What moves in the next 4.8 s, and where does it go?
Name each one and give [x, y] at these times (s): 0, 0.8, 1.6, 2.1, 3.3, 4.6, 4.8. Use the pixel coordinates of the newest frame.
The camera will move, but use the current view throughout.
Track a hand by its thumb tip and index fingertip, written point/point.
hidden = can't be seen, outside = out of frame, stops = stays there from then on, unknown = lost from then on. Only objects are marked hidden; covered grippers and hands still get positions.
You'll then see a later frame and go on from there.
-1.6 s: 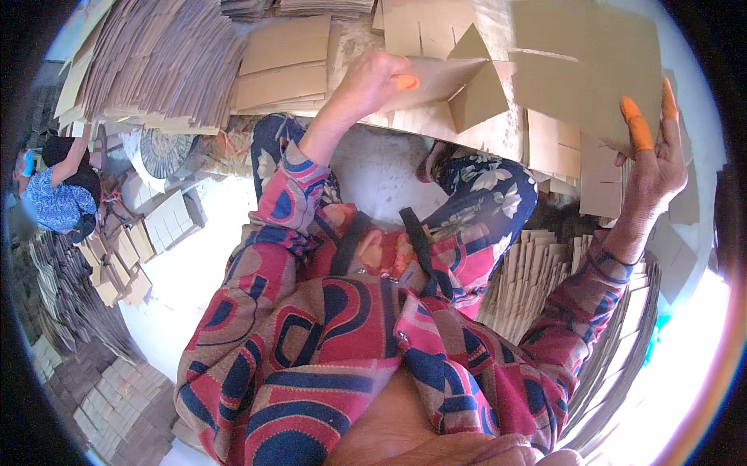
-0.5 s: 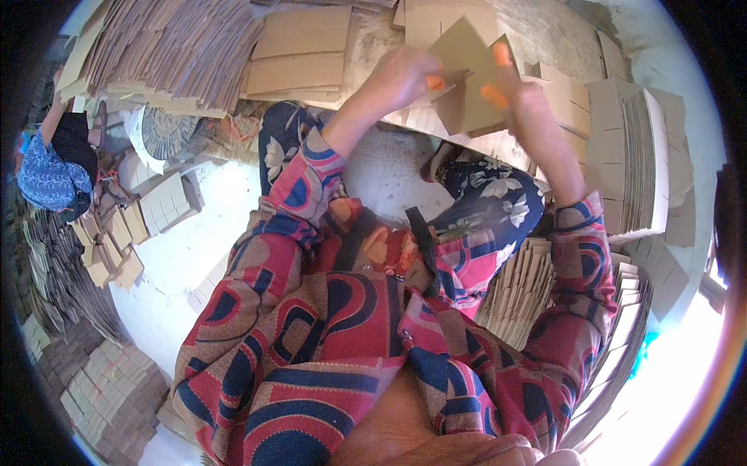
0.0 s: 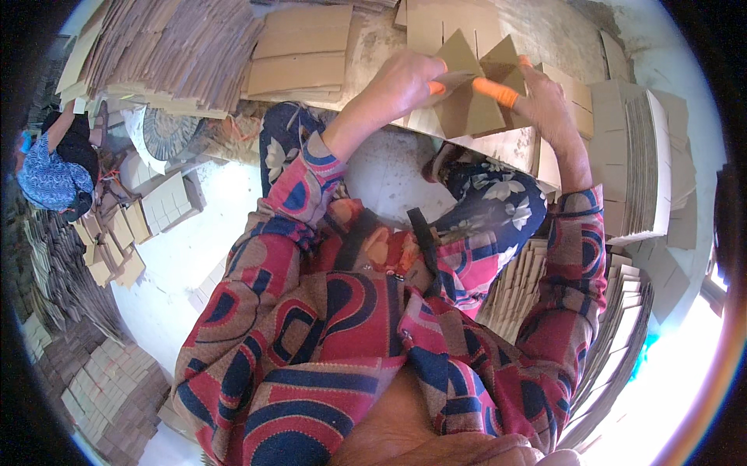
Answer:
cross-slotted cardboard divider: [476, 91] [474, 127] [451, 79] [395, 57] [333, 32] stops
two-slot cardboard strip: [453, 21] [453, 21] [453, 21] [453, 21] [453, 21] [511, 32] [497, 76]
single-slot cardboard square: hidden [568, 98] [568, 98] [568, 98] [568, 98] [581, 98] [620, 79]
left hand: [441, 90]/[441, 74] [453, 101]/[480, 96] [438, 115]/[456, 91] [406, 136]/[414, 103] [361, 105]/[363, 72] [480, 32]/[466, 31] [467, 68]/[464, 65]
right hand: [508, 93]/[526, 71] [503, 135]/[511, 94] [523, 142]/[532, 127] [453, 84]/[448, 61] [502, 92]/[518, 82] [573, 114]/[577, 103] [633, 108]/[648, 90]

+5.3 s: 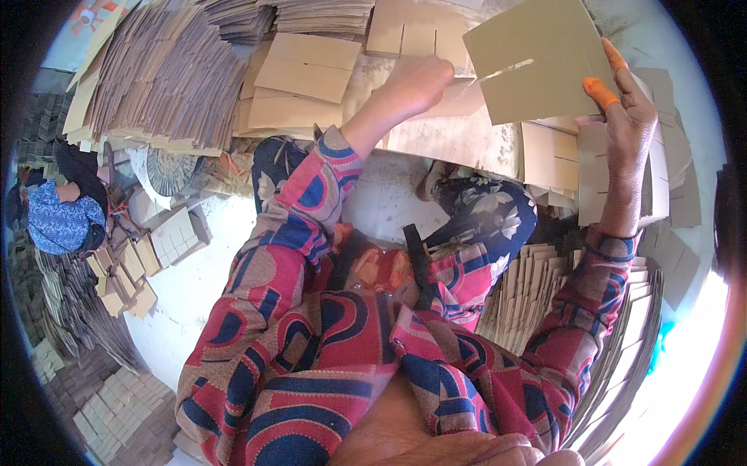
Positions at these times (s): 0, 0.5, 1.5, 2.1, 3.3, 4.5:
two-slot cardboard strip: [453, 98] [452, 98] [440, 91] [460, 84] [423, 94] [429, 92]
single-slot cardboard square: [539, 61] [534, 56] [482, 65] [472, 82] [457, 102] [448, 78]
single-slot cardboard square: [541, 93] [541, 93] [541, 93] [541, 93] [529, 27] [416, 96]
left hand: [437, 88]/[434, 83] [436, 88]/[435, 81] [435, 84]/[436, 77] [444, 89]/[429, 77] [402, 94]/[399, 83] [407, 91]/[405, 81]
right hand: [594, 80]/[604, 42] [590, 75]/[598, 36] [516, 87]/[511, 49] [532, 94]/[565, 83] [610, 64]/[620, 30] [449, 105]/[473, 66]

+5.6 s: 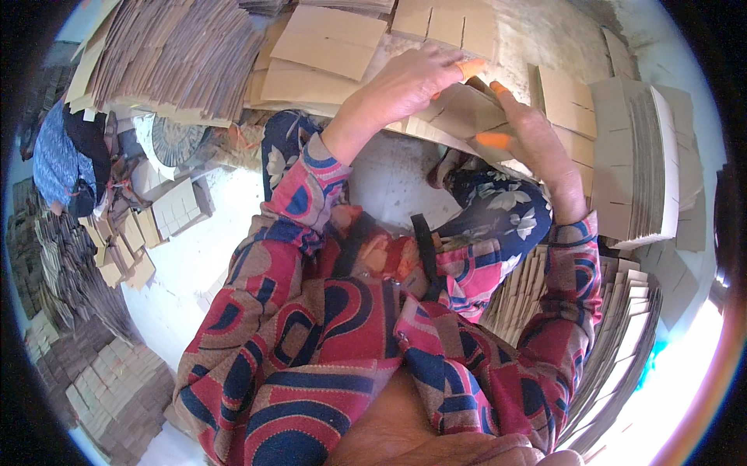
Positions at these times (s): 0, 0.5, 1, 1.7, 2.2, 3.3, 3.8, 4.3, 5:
two-slot cardboard strip: [458, 111] [428, 55] [324, 44] [320, 35] stops
two-slot cardboard strip: [444, 21] [444, 21] [444, 21] [444, 21] [444, 21] [497, 51] [473, 89] [466, 89] [461, 83]
single-slot cardboard square: [567, 100] [567, 100] [567, 100] [567, 100] [575, 87] [642, 84] [605, 95] [550, 81] [545, 69]
left hand: [444, 83]/[483, 64] [428, 130]/[447, 106] [354, 79]/[353, 70] [393, 80]/[371, 69] [434, 46]/[429, 34] [473, 41]/[474, 41] [463, 77]/[468, 72] [465, 76]/[468, 72] [463, 71]/[468, 63]
right hand: [490, 129]/[494, 97] [528, 100]/[524, 64] [548, 138]/[554, 125] [548, 117]/[566, 119] [556, 108]/[562, 113] [659, 126]/[680, 115] [629, 111]/[648, 77] [554, 87]/[567, 50] [544, 76]/[548, 35]

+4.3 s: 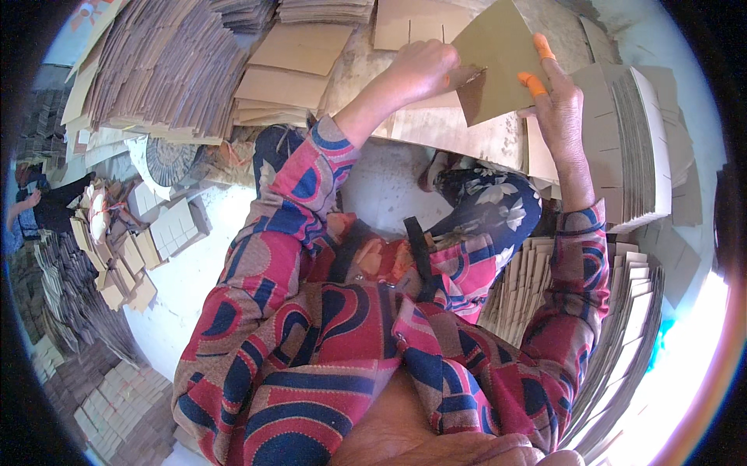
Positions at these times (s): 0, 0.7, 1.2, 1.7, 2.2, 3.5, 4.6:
two-slot cardboard strip: [444, 89] [439, 84] [436, 85] [441, 92] [462, 86] [432, 90] [416, 96]
single-slot cardboard square: [500, 62] [491, 56] [493, 60] [476, 78] [481, 82] [465, 116] [460, 114]
single-slot cardboard square: [550, 88] [550, 88] [550, 88] [550, 88] [550, 88] [520, 32] [439, 65]
left hand: [441, 76]/[444, 72] [439, 72]/[443, 63] [436, 70]/[440, 57] [439, 76]/[448, 61] [448, 85]/[438, 66] [411, 80]/[407, 74] [407, 79]/[405, 70]
right hand: [527, 76]/[536, 38] [516, 66]/[515, 26] [523, 64]/[527, 20] [491, 97]/[494, 46] [539, 88]/[566, 80] [584, 47]/[592, 7] [455, 72]/[451, 26]

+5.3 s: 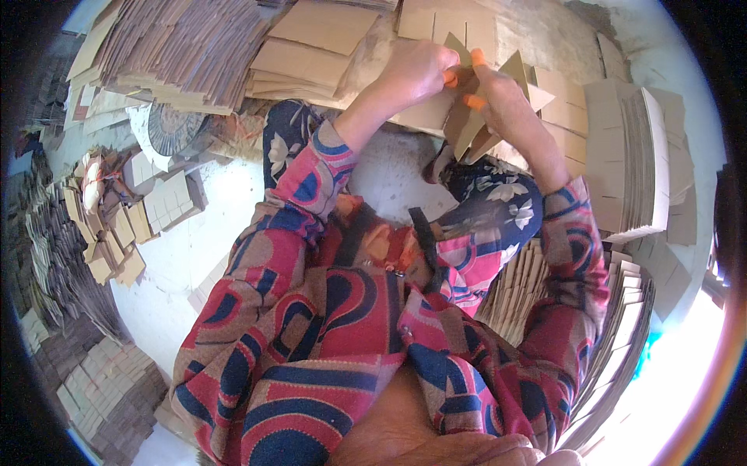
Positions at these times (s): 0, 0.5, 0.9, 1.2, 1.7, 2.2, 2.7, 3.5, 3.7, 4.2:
two-slot cardboard strip: [473, 96] [484, 102] [464, 122] [461, 120] [468, 118] [460, 125] [462, 102] [469, 112] [474, 124] [472, 121]
left hand: [451, 76]/[450, 67] [450, 91]/[451, 83] [454, 89]/[461, 73] [449, 96]/[439, 87] [464, 95]/[449, 92] [449, 99]/[439, 97] [450, 132]/[456, 110] [448, 146]/[463, 125] [454, 184]/[473, 142] [451, 166]/[478, 134]
right hand: [472, 87]/[468, 47] [495, 105]/[517, 88] [502, 105]/[514, 73] [498, 79]/[506, 78] [501, 74]/[507, 78] [489, 87]/[494, 83] [518, 113]/[527, 116] [495, 143]/[521, 134] [498, 154]/[501, 147] [495, 158]/[500, 148]

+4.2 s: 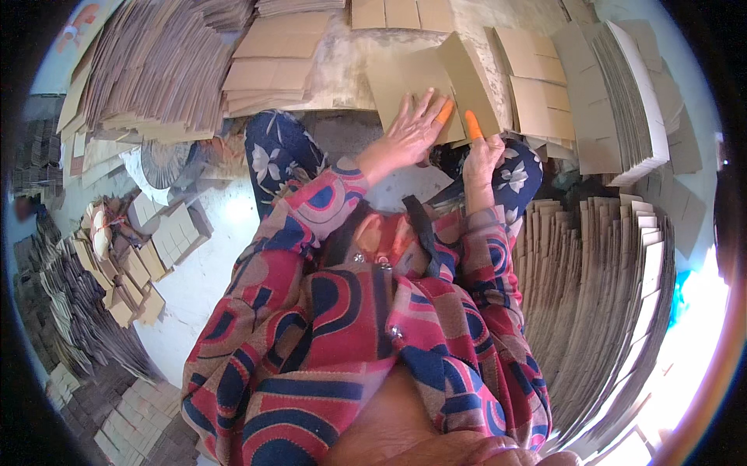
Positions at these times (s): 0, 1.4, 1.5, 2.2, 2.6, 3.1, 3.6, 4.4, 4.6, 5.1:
two-slot cardboard strip: [432, 89] [465, 99] [453, 99] [407, 78] [330, 14] [268, 44] [266, 37] stops
two-slot cardboard strip: [402, 13] [402, 13] [402, 13] [402, 13] [402, 13] [402, 13] [402, 13] [388, 11] [395, 6] [439, 9]
single-slot cardboard square: [531, 55] [531, 55] [531, 55] [531, 55] [531, 55] [531, 55] [531, 55] [531, 55] [535, 53] outside
left hand: [429, 142]/[446, 103] [419, 117]/[437, 104] [415, 117]/[432, 104] [382, 78]/[404, 54] [324, 84]/[331, 51] [299, 63]/[291, 54] [388, 50]/[379, 30] [408, 28]/[406, 26] [402, 19]/[399, 15] [404, 17]/[400, 12]
right hand: [471, 122]/[473, 111] [462, 135]/[467, 109] [467, 136]/[475, 108] [472, 116]/[476, 110] [505, 129]/[510, 118] [521, 117]/[528, 110] [503, 60]/[540, 57] [524, 72]/[526, 71] [531, 74]/[531, 57] [592, 29]/[618, 8]

